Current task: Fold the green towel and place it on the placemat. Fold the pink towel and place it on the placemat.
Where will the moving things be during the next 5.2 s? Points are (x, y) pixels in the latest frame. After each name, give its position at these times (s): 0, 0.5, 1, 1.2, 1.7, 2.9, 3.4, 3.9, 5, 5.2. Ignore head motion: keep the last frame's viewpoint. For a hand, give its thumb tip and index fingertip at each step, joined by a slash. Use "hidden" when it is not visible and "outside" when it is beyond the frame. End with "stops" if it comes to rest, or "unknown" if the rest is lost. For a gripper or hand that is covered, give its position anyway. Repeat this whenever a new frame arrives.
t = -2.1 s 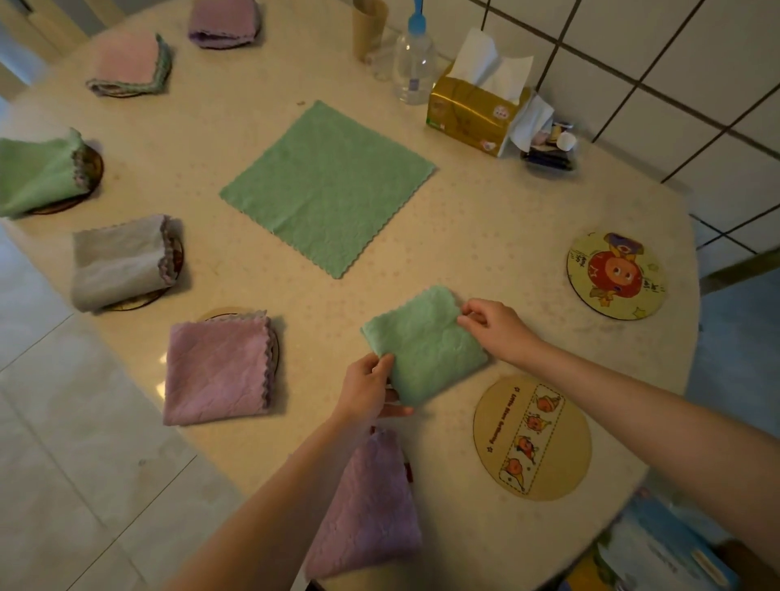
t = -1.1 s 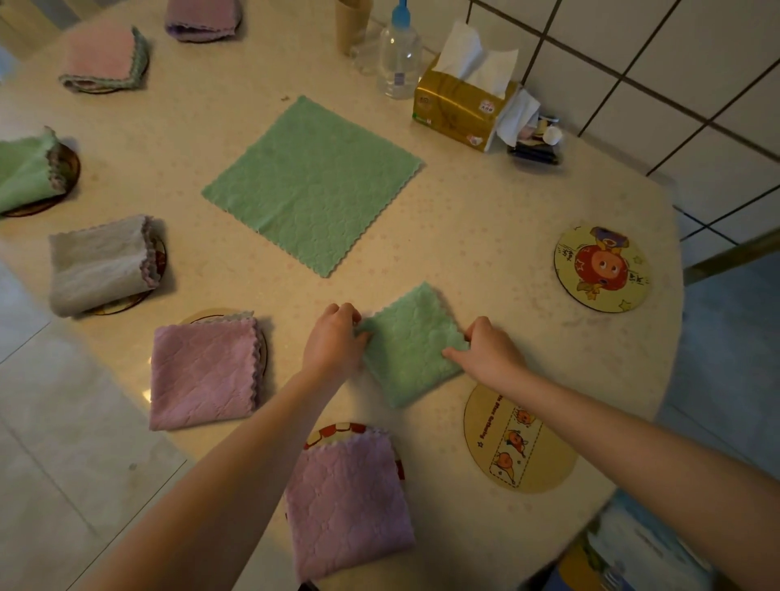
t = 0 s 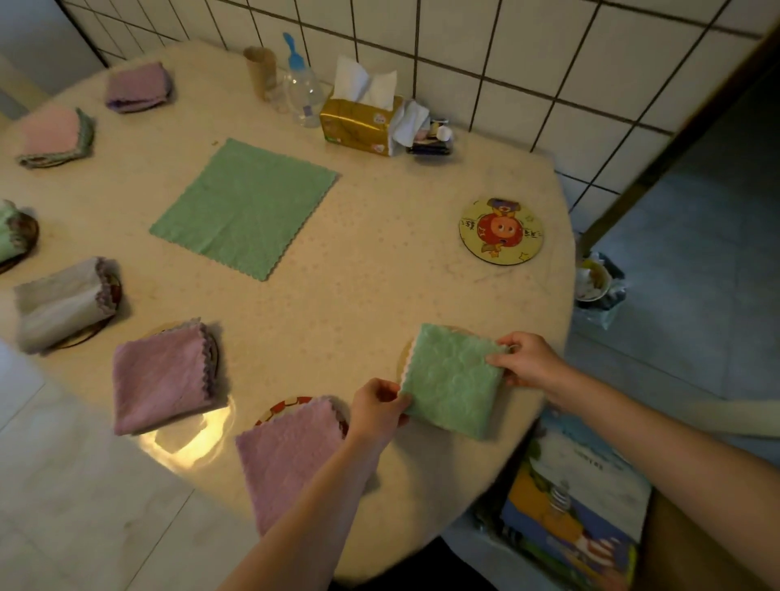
pink and green two-sided towel: (245, 207) (245, 207) (245, 207) (245, 207) (245, 207) (238, 201) (251, 177) (330, 247) (343, 285) (344, 284)
left hand: (408, 398)/(401, 397) (402, 398)/(399, 397) (429, 424)/(413, 414) (442, 432)/(424, 421) (397, 405)/(385, 396) (199, 265)/(222, 256) (183, 211)/(200, 199) (251, 286)/(275, 264) (273, 254)/(270, 268) (272, 252)/(270, 270)
right hand: (484, 358)/(492, 348) (487, 356)/(492, 348) (484, 336)/(493, 325) (469, 326)/(476, 315) (470, 310)/(468, 298) (260, 266)/(256, 264) (261, 183)/(266, 181) (395, 278)/(381, 258) (409, 254)/(407, 262) (411, 250)/(410, 258)

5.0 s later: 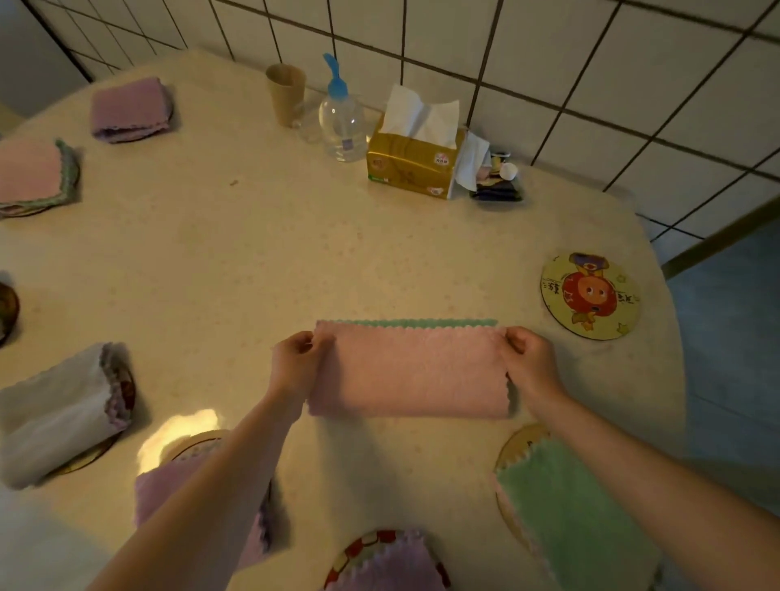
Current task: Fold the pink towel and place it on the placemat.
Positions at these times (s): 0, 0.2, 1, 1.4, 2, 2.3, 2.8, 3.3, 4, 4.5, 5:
pink and green two-sided towel: (409, 368) (410, 363) (412, 366) (410, 369) (392, 390) (378, 406) (379, 411) (342, 374) (335, 379) (346, 380) (423, 384)
left hand: (327, 337)/(325, 357) (324, 332)/(323, 355) (378, 437)/(384, 395) (353, 436)/(362, 402) (298, 376)/(315, 351) (378, 472)/(389, 429) (383, 463)/(384, 426) (316, 387)/(329, 389) (299, 388)/(278, 385) (301, 363)/(292, 361) (370, 390)/(367, 380)
right hand: (496, 337)/(492, 345) (495, 328)/(492, 336) (470, 409)/(450, 387) (501, 424)/(450, 395) (427, 466)/(398, 445) (396, 483)/(380, 478) (448, 407)/(402, 398) (375, 343)/(378, 343) (372, 360)/(394, 339) (374, 378)/(408, 362) (456, 364)/(468, 353)

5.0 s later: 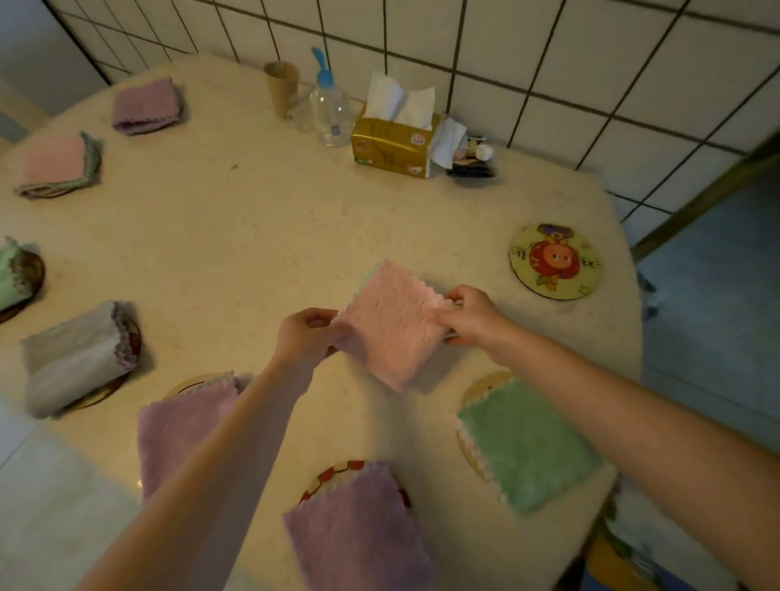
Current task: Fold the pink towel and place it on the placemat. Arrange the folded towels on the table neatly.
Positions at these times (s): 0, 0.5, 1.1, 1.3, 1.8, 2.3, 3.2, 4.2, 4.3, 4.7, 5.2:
green towel with pink underside: (529, 441) (529, 441) (529, 441) (529, 441) (527, 444) (531, 442) (520, 426) (528, 424) stops
pink and green two-sided towel: (392, 324) (553, 307) (551, 260) (553, 259) (564, 256) (563, 250) (559, 260) (566, 257) stops
purple towel: (360, 536) (360, 536) (360, 536) (360, 536) (360, 536) (360, 536) (360, 536) (375, 538) (374, 536) (373, 541) (363, 518)
purple towel: (185, 429) (185, 429) (185, 429) (185, 429) (185, 429) (185, 429) (185, 429) (208, 434) (208, 433) (211, 437) (202, 430)
left hand: (347, 332)/(344, 323) (511, 283)/(507, 274) (509, 242)/(499, 228) (506, 254)/(496, 239) (525, 389)/(511, 380) (523, 402)/(511, 399) (506, 397)/(497, 391) (192, 443)/(194, 432) (169, 454)/(156, 441) (182, 453)/(160, 461) (173, 431)/(190, 411)
right hand: (426, 312)/(438, 303) (597, 316)/(604, 309) (607, 269)/(609, 270) (610, 267)/(610, 276) (583, 282)/(578, 286) (581, 249)/(577, 244) (597, 258)/(600, 255) (394, 488)/(401, 483) (389, 494)/(397, 486) (364, 521)/(379, 503) (369, 526)/(371, 506)

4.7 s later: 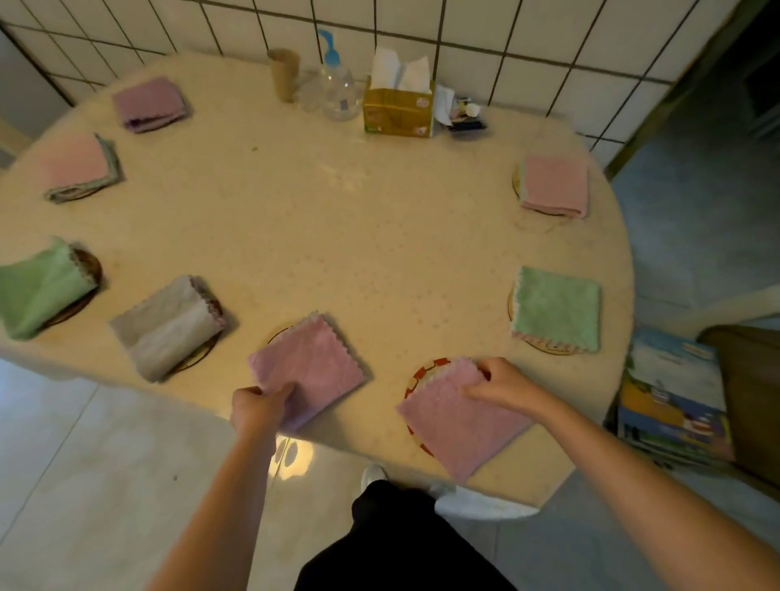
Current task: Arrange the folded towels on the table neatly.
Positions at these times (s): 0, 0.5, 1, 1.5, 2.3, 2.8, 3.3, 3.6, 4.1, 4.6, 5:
purple towel: (463, 417) (446, 405) (457, 410) (460, 408) (481, 407) stops
grey towel: (167, 327) (167, 327) (167, 327) (167, 327) (167, 327) (185, 330) (181, 330) (188, 327) (205, 332) (226, 341) (236, 353)
green towel with pink underside: (45, 288) (45, 288) (45, 288) (45, 288) (45, 288) (43, 286) (40, 277) (62, 277) (65, 281) (76, 296) (83, 302)
left hand: (292, 381)/(269, 396) (288, 359)/(285, 351) (283, 347)/(280, 341) (248, 368)/(236, 359) (39, 369)/(41, 362) (3, 309)/outside (5, 276)/(7, 277) (5, 269)/(26, 259) (13, 254)/(15, 230) (12, 260)/(15, 253) outside/(3, 210)
right hand: (461, 391)/(465, 382) (467, 392)/(460, 384) (475, 399)/(474, 386) (492, 414)/(515, 389) (189, 332)/(216, 316) (177, 302)/(206, 297) (139, 298)/(166, 305) (159, 310)/(175, 307) (165, 316)/(194, 310) (185, 334)/(211, 321) (152, 260)/(172, 248)

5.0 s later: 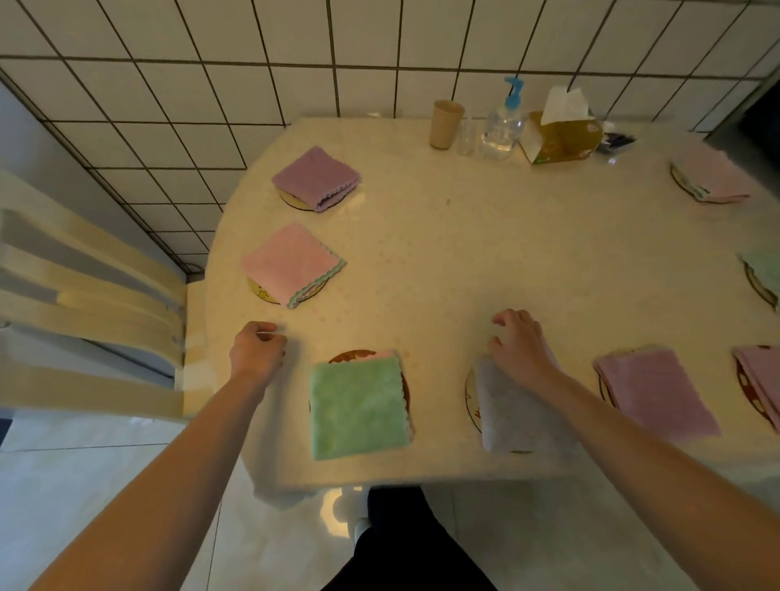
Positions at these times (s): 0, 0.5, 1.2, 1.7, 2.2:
purple towel: (317, 178) (317, 178) (315, 178) (296, 158) (309, 176)
left hand: (278, 339)/(275, 330) (273, 266)/(266, 277) (285, 254)/(273, 246) (284, 252)/(283, 241) (274, 241)/(278, 243)
right hand: (497, 337)/(496, 319) (383, 207)/(379, 200) (332, 162)/(337, 169) (308, 151)/(306, 153) (323, 184)/(317, 179)

